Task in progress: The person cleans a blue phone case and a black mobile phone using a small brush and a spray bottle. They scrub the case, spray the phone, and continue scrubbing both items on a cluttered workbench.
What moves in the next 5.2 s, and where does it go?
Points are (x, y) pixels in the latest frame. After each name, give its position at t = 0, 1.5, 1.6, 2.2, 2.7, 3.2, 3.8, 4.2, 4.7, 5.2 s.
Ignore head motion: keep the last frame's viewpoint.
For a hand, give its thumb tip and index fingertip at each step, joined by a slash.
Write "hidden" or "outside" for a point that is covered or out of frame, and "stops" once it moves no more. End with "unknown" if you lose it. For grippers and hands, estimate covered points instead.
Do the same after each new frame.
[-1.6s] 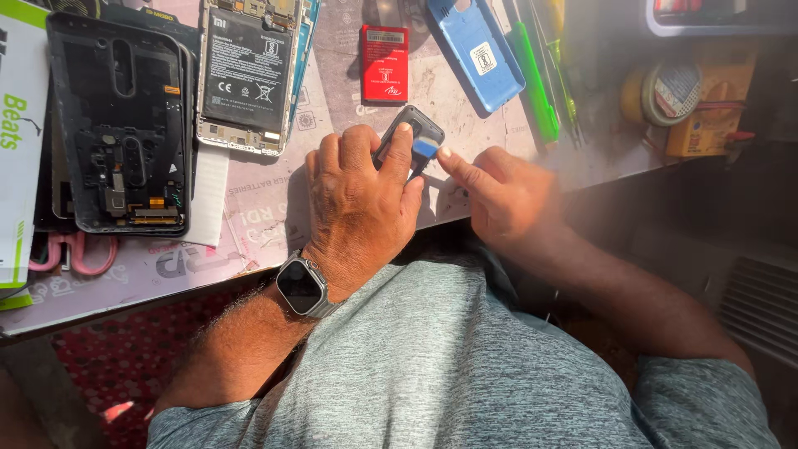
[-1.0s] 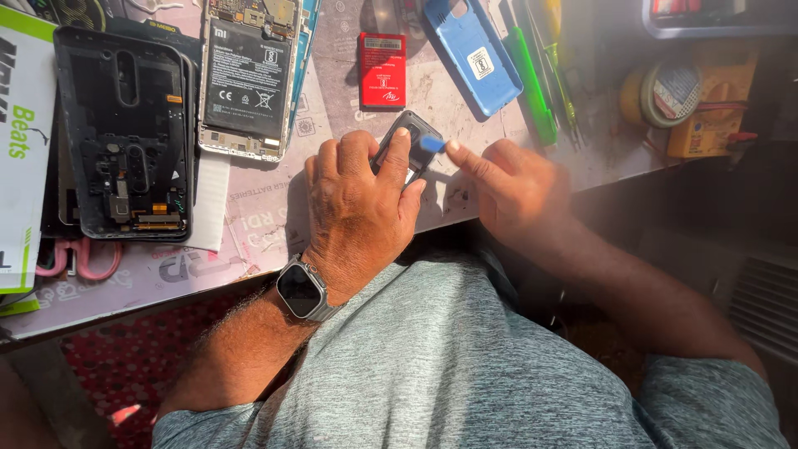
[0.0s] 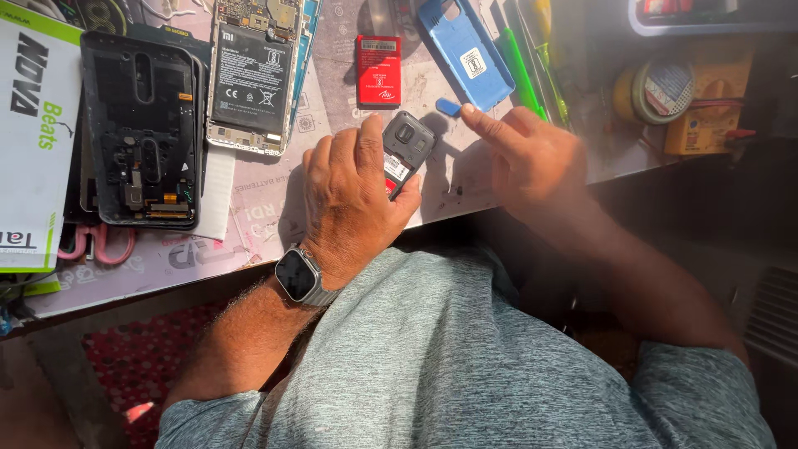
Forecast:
blue keypad phone: (397, 160) (432, 174) (435, 190) (438, 190) (437, 193) (424, 184) (405, 165) (389, 177) (365, 195) (365, 195)
blue toothbrush: (456, 111) (464, 100) (468, 179) (452, 138) (472, 155) (482, 84) (498, 34) (456, 117) (454, 130) (425, 185)
blue phone back cover: (466, 55) (466, 55) (466, 55) (466, 55) (466, 55) (466, 55) (477, 35) (413, 133) (414, 195) (398, 128)
left hand: (414, 184)/(379, 117) (368, 135)/(430, 107) (354, 148)/(436, 114) (425, 174)/(446, 130) (451, 219)/(453, 129) (435, 190)/(429, 155) (444, 156)/(405, 98) (392, 92)/(428, 53) (452, 172)/(465, 120) (329, 76)/(424, 64)
right hand: (489, 145)/(460, 115) (485, 161)/(462, 133) (484, 159)/(452, 133) (492, 163)/(464, 137) (502, 165)/(474, 147) (501, 117)/(492, 81) (484, 74)/(499, 18) (476, 173)/(473, 107) (488, 145)/(471, 119) (452, 185)/(443, 160)

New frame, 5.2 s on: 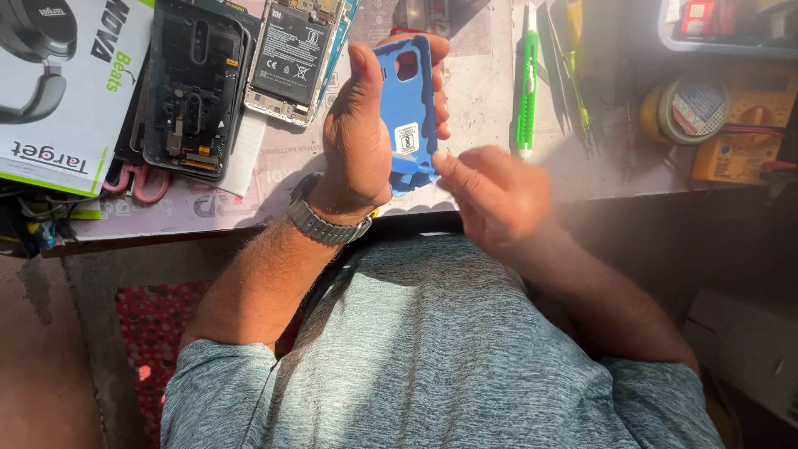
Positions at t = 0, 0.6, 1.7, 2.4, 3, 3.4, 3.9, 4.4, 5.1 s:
blue keypad phone: (357, 154) (357, 154) (357, 154) (357, 154) (357, 154) (357, 154) (353, 130) (340, 119) (365, 162)
blue toothbrush: (424, 170) (430, 173) (481, 138) (466, 156) (528, 114) (548, 46) (538, 53) (548, 94) (548, 94)
blue phone back cover: (405, 115) (372, 107) (390, 113) (377, 147) (441, 152) (532, 96) (506, 135) stops
red phone battery: (412, 57) (412, 57) (412, 57) (412, 57) (412, 57) (412, 57) (412, 57) (385, 60) (420, 152)
left hand: (342, 53)/(433, 58) (290, 69)/(398, 54) (306, 70)/(407, 59) (349, 66)/(438, 92) (448, 105)/(439, 87) (524, 91)/(518, 65) (386, 164)/(345, 94) (358, 147)/(327, 98) (406, 156)/(408, 135)
right hand: (451, 175)/(440, 146) (438, 192)/(435, 165) (467, 165)/(468, 142) (453, 171)/(450, 149) (526, 132)/(526, 113) (559, 71)/(566, 59) (546, 77)/(549, 71) (413, 100)/(403, 39) (403, 114)/(379, 130)

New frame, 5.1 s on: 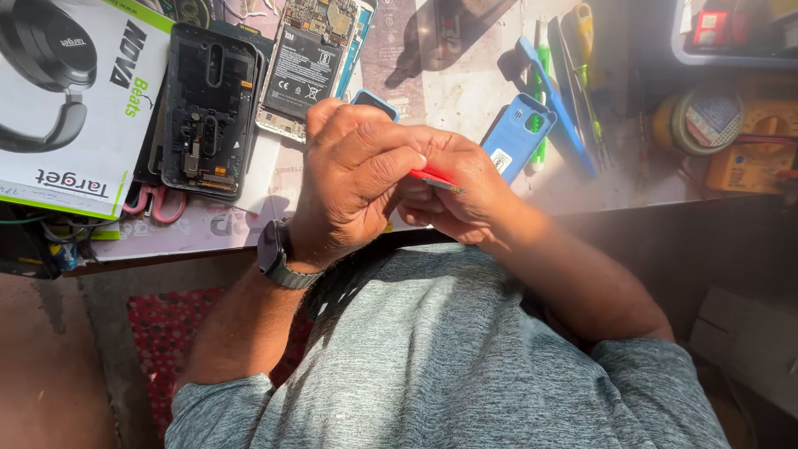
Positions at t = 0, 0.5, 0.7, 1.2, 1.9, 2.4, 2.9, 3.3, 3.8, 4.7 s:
blue toothbrush: (557, 106) (557, 106) (557, 106) (538, 104) (571, 67) outside outside outside outside (448, 164)
red phone battery: (434, 180) (406, 176) (408, 178) (391, 87) outside outside outside outside outside (434, 165)
left hand: (417, 177)/(420, 159) (402, 173)/(396, 157) (411, 185)/(397, 160) (403, 91)/(405, 62) outside outside outside outside outside (463, 158)/(459, 141)
right hand: (414, 135)/(389, 149) (388, 137)/(377, 155) (387, 138)/(375, 158) (551, 115)/(573, 108) (616, 93)/(631, 102) outside outside outside outside (510, 165)/(505, 146)

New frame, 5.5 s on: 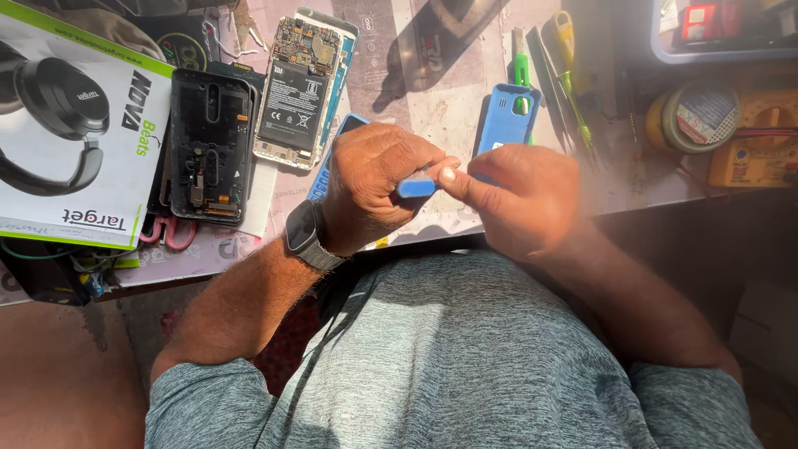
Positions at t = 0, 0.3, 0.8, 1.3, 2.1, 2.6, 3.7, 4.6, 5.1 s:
blue toothbrush: (431, 187) (453, 163) (458, 165) (479, 139) (444, 167) (451, 176) (454, 171) (435, 181) (450, 174)
red phone battery: (401, 188) (399, 190) (406, 193) (397, 184) (390, 195) (395, 205) stops
left hand: (441, 171)/(438, 161) (446, 174)/(441, 161) (441, 174)/(436, 163) (433, 175)/(429, 159) (410, 191)/(423, 158) (427, 185)/(431, 167) (426, 191)/(432, 165) (422, 183)/(426, 164) (425, 190)/(429, 163)
right hand: (462, 169)/(442, 154) (458, 172)/(447, 160) (466, 171)/(455, 159) (493, 148)/(481, 127) (457, 177)/(446, 162) (467, 180)/(456, 170) (456, 174)/(446, 164) (464, 180)/(448, 166) (466, 177)/(453, 168)

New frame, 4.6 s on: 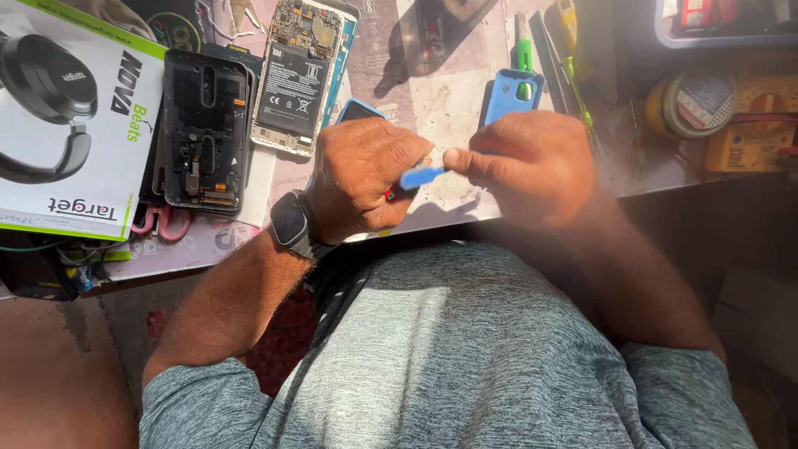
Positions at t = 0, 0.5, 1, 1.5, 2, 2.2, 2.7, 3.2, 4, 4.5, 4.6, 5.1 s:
blue toothbrush: (438, 172) (452, 165) (464, 157) (471, 156) (465, 153) (465, 145) (447, 170) (428, 179) (464, 142) (440, 175) (444, 165) (450, 156)
red phone battery: (394, 192) (397, 193) (407, 193) (411, 195) (408, 191) (404, 184) (401, 196) (401, 192) stops
right hand: (466, 172)/(451, 157) (468, 169)/(456, 159) (463, 163)/(444, 153) (468, 159)/(454, 150) (465, 152)/(456, 145) (460, 150)/(447, 148) (461, 156)/(447, 155) (455, 157)/(435, 148) (472, 141)/(459, 139) (460, 156)/(447, 153) (462, 155)/(453, 153) (452, 158)/(442, 152)

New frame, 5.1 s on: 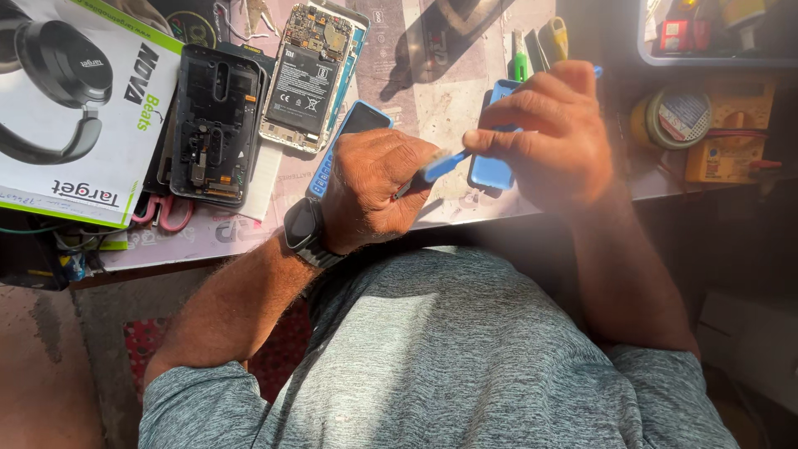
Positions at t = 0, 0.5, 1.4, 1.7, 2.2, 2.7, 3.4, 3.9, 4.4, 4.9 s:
blue toothbrush: (461, 156) (471, 154) (466, 151) (445, 182) (453, 167) (459, 177) (445, 185) (447, 183) (473, 152) (481, 97)
red phone battery: (405, 187) (410, 191) (405, 184) (401, 200) (405, 195) (408, 190) hidden hidden (416, 181) (308, 152)
left hand: (433, 182)/(440, 157) (436, 175)/(443, 157) (438, 177)/(437, 158) (442, 175)/(440, 157) (440, 179)/(442, 164) (442, 172)/(442, 152) (442, 173)/(452, 166) (453, 182)/(450, 162) (449, 171)/(442, 163) (351, 129)/(354, 123)
right hand: (462, 158)/(454, 152) (470, 159)/(460, 149) (463, 151)/(456, 145) (458, 159)/(454, 157) (487, 174)/(459, 156) (473, 166)/(465, 153) (483, 167)/(458, 156) (481, 169)/(463, 157) (499, 149)/(486, 134) (473, 124)/(475, 96)

